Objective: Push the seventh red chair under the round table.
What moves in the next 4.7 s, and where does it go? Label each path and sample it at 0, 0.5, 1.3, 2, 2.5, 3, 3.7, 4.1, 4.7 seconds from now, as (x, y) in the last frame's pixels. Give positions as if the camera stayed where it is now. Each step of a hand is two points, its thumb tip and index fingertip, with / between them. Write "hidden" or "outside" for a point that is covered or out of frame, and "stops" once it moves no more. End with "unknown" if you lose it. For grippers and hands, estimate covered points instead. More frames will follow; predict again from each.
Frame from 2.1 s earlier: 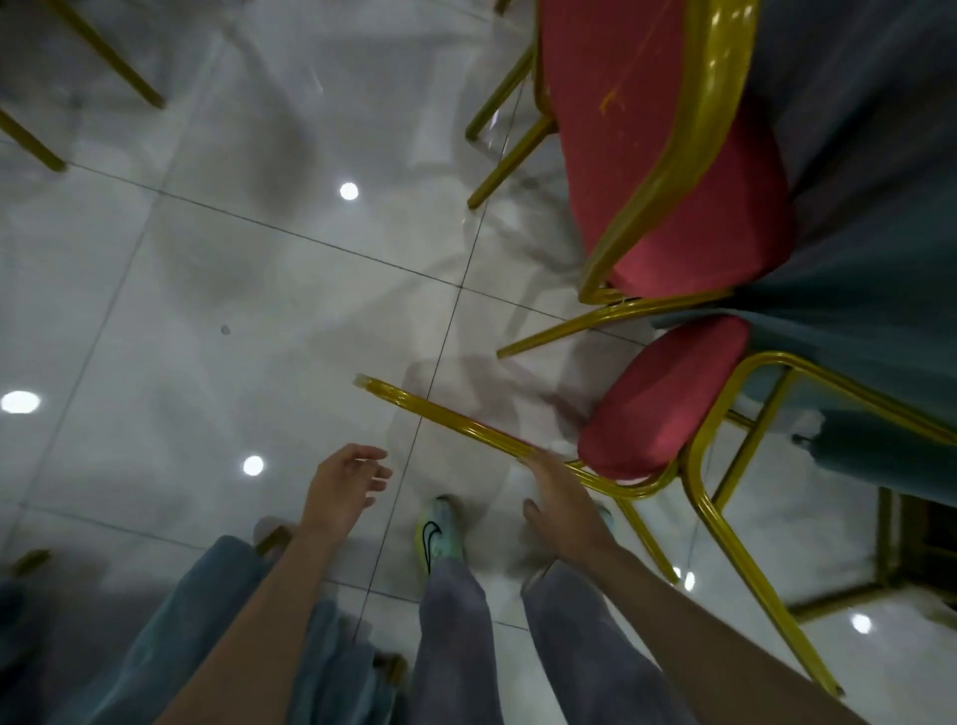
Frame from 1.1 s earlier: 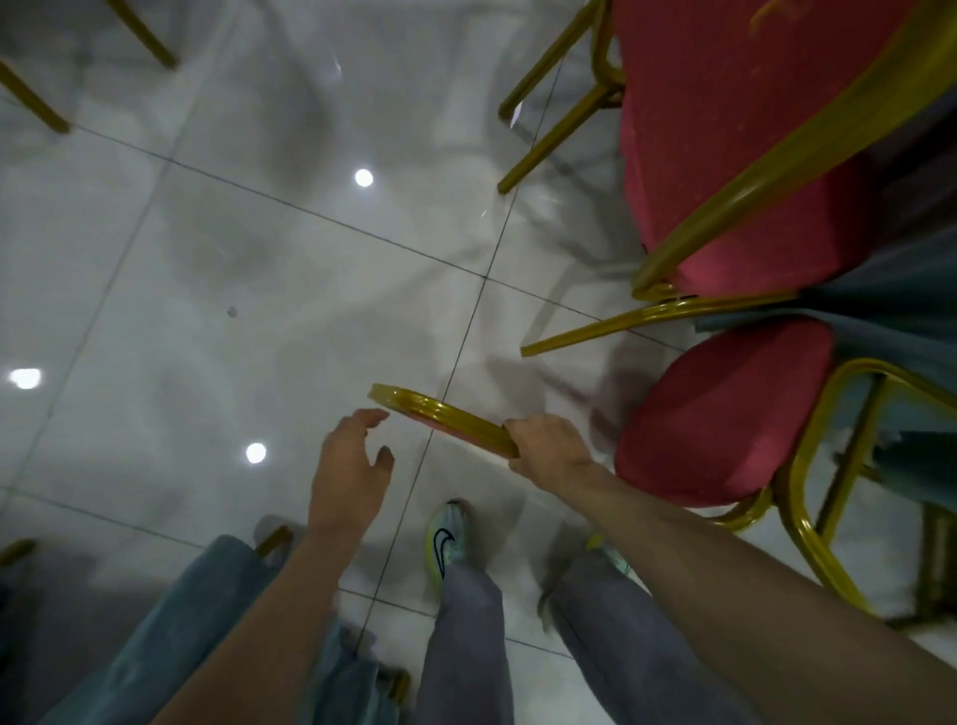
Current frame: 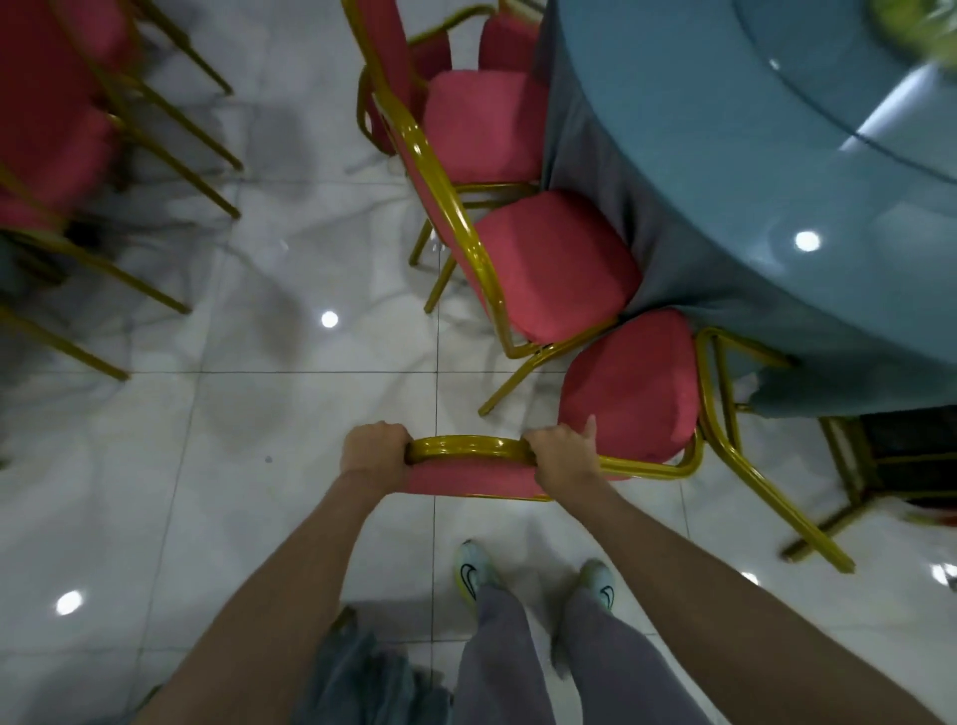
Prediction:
red chair with gold frame: (628, 404) (669, 425) (779, 504) (842, 530) (793, 494) (761, 444) (762, 430) (764, 427) (740, 416)
left hand: (400, 463)/(400, 465) (448, 469)/(442, 462) (710, 614)/(692, 589) (838, 675)/(845, 674) (827, 638)/(835, 634) (825, 557)/(857, 555) (935, 589)/outside (934, 575)/outside (925, 559)/outside
right hand: (547, 461)/(529, 451) (527, 480)/(509, 463) (790, 654)/(804, 641) outside outside outside outside outside outside

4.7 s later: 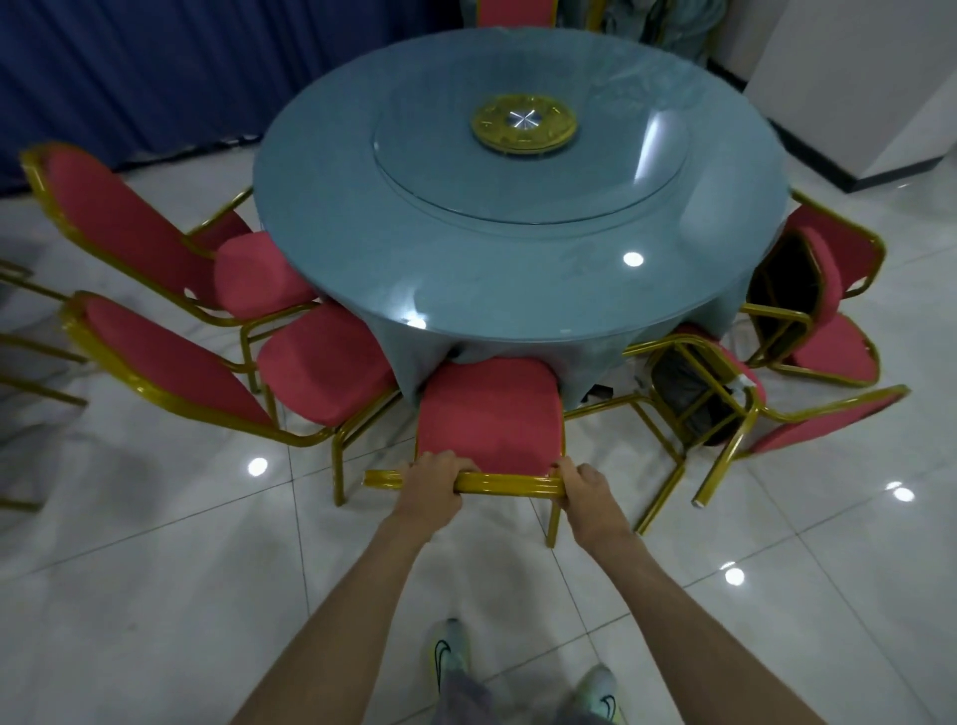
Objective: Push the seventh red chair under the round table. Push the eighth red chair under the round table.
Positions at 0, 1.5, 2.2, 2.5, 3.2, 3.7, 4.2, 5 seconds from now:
red chair with gold frame: (490, 428) (509, 434) stops
red chair with gold frame: (314, 368) (314, 368) (316, 365) (318, 374) (335, 371) (334, 370) (340, 370) (328, 369)
left hand: (452, 491)/(483, 475) (154, 355)/(172, 340) (104, 318)/(115, 320) (92, 320)/(102, 323) (103, 320)/(112, 327) (98, 327)/(105, 333) (110, 322)/(124, 332) (280, 380)/(292, 388)
right hand: (561, 496)/(560, 461) (285, 401)/(270, 402) (107, 395)/(129, 356) (110, 398)/(121, 381) (154, 417)/(160, 369) (153, 404)/(162, 376) (153, 397)/(167, 391) (351, 454)/(344, 443)

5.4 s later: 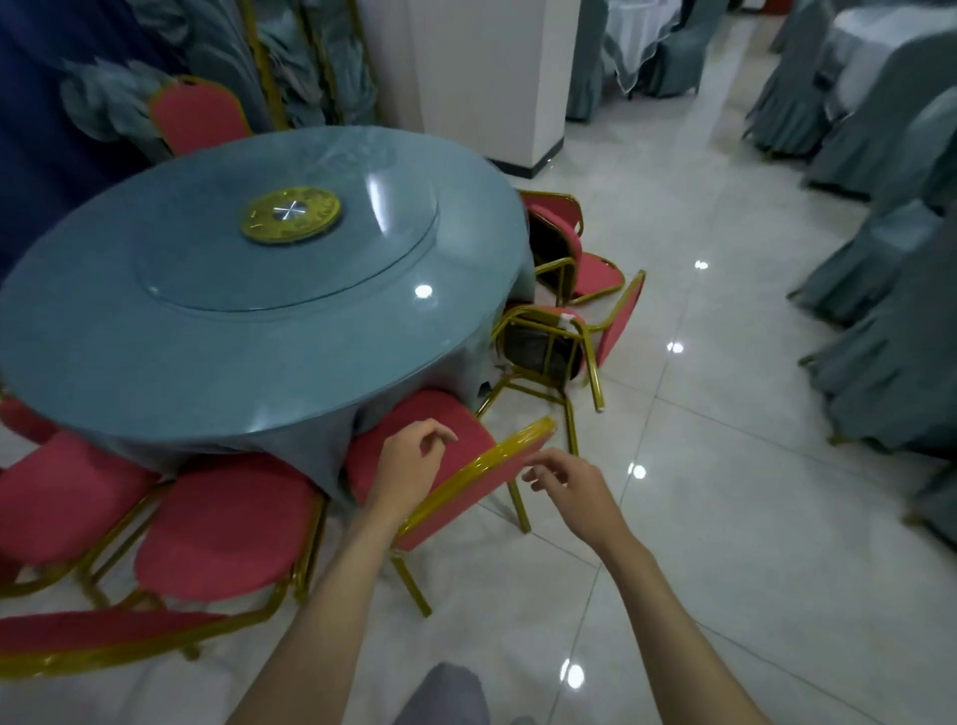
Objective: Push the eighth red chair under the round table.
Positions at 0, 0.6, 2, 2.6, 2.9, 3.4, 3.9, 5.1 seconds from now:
left hand: (436, 442)/(457, 443) (571, 347)/(589, 343) (725, 210)/(741, 203) (692, 164)/(702, 161) (681, 162)/(691, 156) (671, 183)/(676, 176) (664, 222)/(666, 216) (642, 275)/(629, 274)
right hand: (540, 469)/(524, 466) (662, 371)/(651, 369) (785, 214)/(776, 212) (739, 160)/(731, 160) (723, 159)/(717, 160) (703, 166)/(701, 168) (681, 214)/(673, 218) (646, 273)/(641, 273)

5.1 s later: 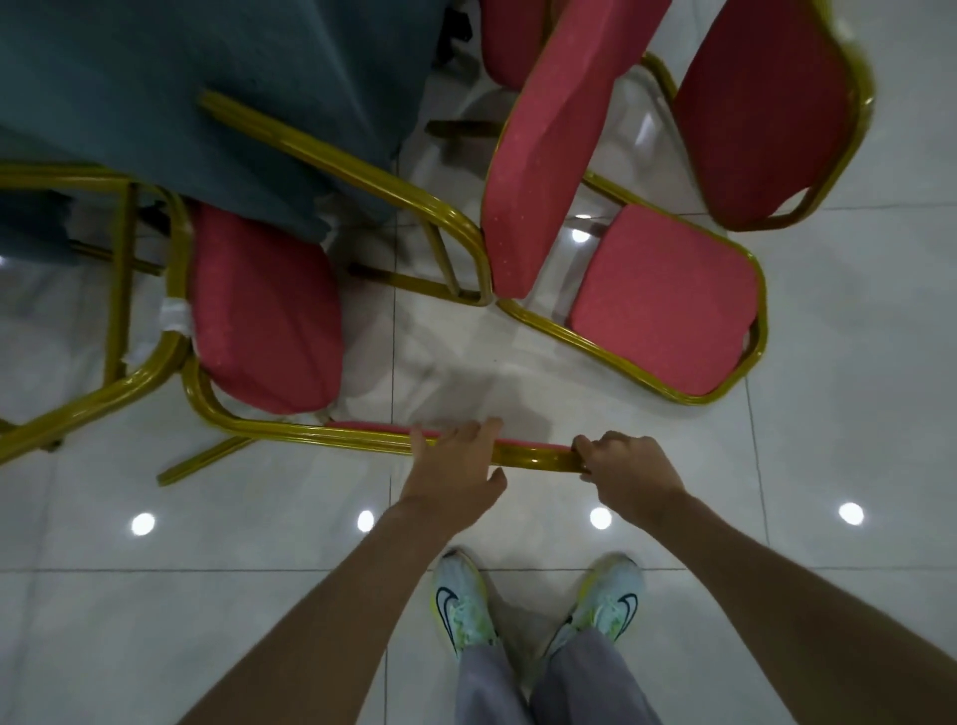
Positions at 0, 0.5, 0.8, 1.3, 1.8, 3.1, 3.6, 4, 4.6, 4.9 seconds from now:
red chair with gold frame and white tape: (266, 321) (214, 313) (180, 315) (143, 309) (134, 289) outside outside outside outside outside
left hand: (501, 464)/(499, 421) (500, 454)/(508, 444) (477, 494)/(486, 470) (362, 552)/(384, 511) (67, 580)/(101, 511) unknown
right hand: (580, 466)/(579, 449) (552, 469)/(548, 455) (515, 532)/(514, 489) (562, 580)/(523, 519) (722, 629)/(648, 579) unknown

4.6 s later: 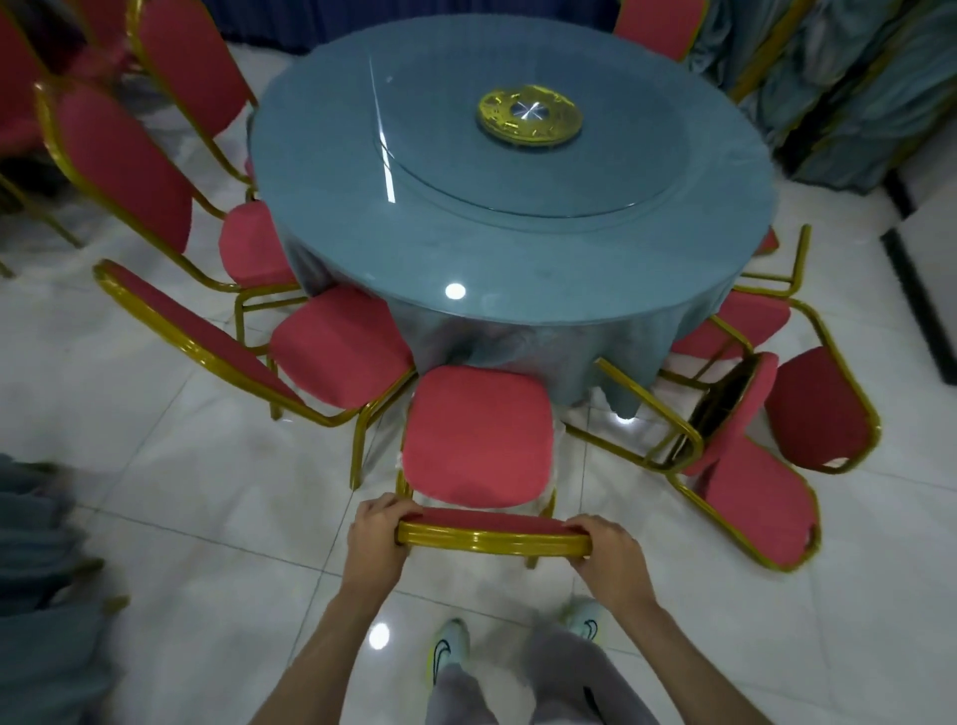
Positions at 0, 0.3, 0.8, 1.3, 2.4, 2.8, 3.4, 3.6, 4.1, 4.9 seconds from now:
red chair with gold frame and white tape: (478, 445) (468, 441) (482, 406) (493, 390) (505, 393) (505, 399) (508, 399) (510, 400) (555, 409) (483, 419)
left hand: (395, 543)/(426, 517) (403, 526)/(429, 506) (408, 468)/(438, 456) (440, 461)/(462, 447) (429, 456)/(466, 442) (431, 462)/(464, 447) (437, 455)/(460, 447) (457, 456)/(472, 446) (586, 469)/(587, 451) outside
right hand: (569, 554)/(561, 533) (547, 539)/(540, 519) (550, 484)/(540, 469) (574, 461)/(564, 450) (581, 455)/(568, 447) (581, 471)/(569, 455) (578, 469)/(575, 450) (584, 487)/(587, 448) (683, 498)/(672, 483) outside

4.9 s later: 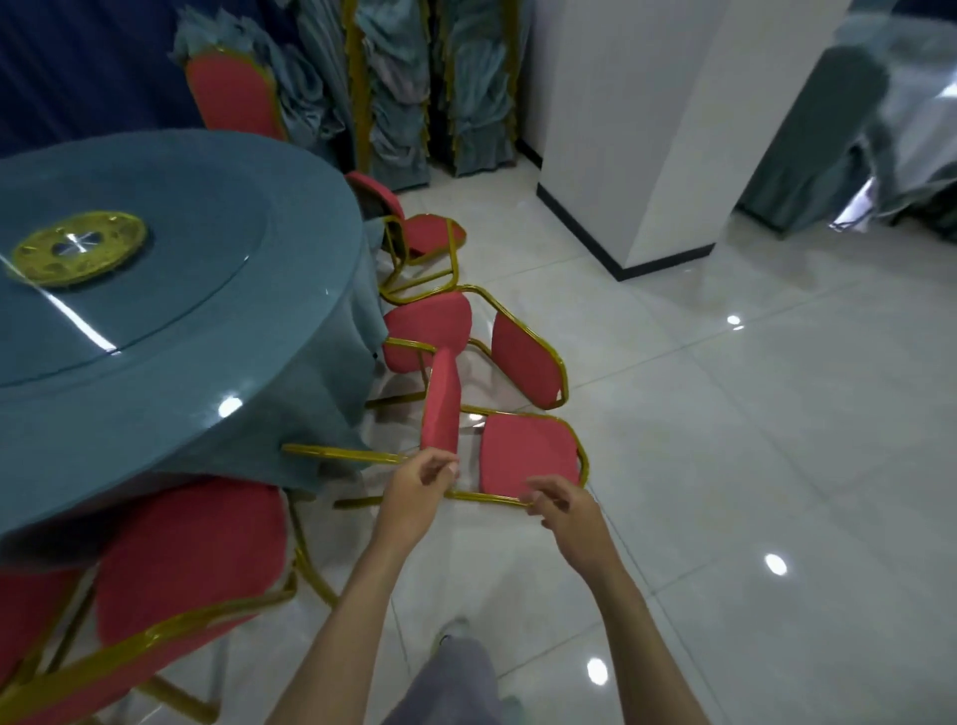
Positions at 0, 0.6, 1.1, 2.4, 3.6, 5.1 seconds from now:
red chair with gold frame: (444, 411) (444, 411) (444, 411) (444, 411) (423, 443) (467, 392)
left hand: (452, 469)/(461, 465) (538, 331)/(545, 328) (565, 311)/(571, 307) (609, 408)/(611, 406) (581, 485)/(574, 479) (652, 438)/(629, 417)
right hand: (535, 497)/(524, 486) (629, 382)/(615, 375) (630, 336)/(621, 337) (653, 408)/(646, 413) (585, 464)/(588, 468) (648, 406)/(643, 407)

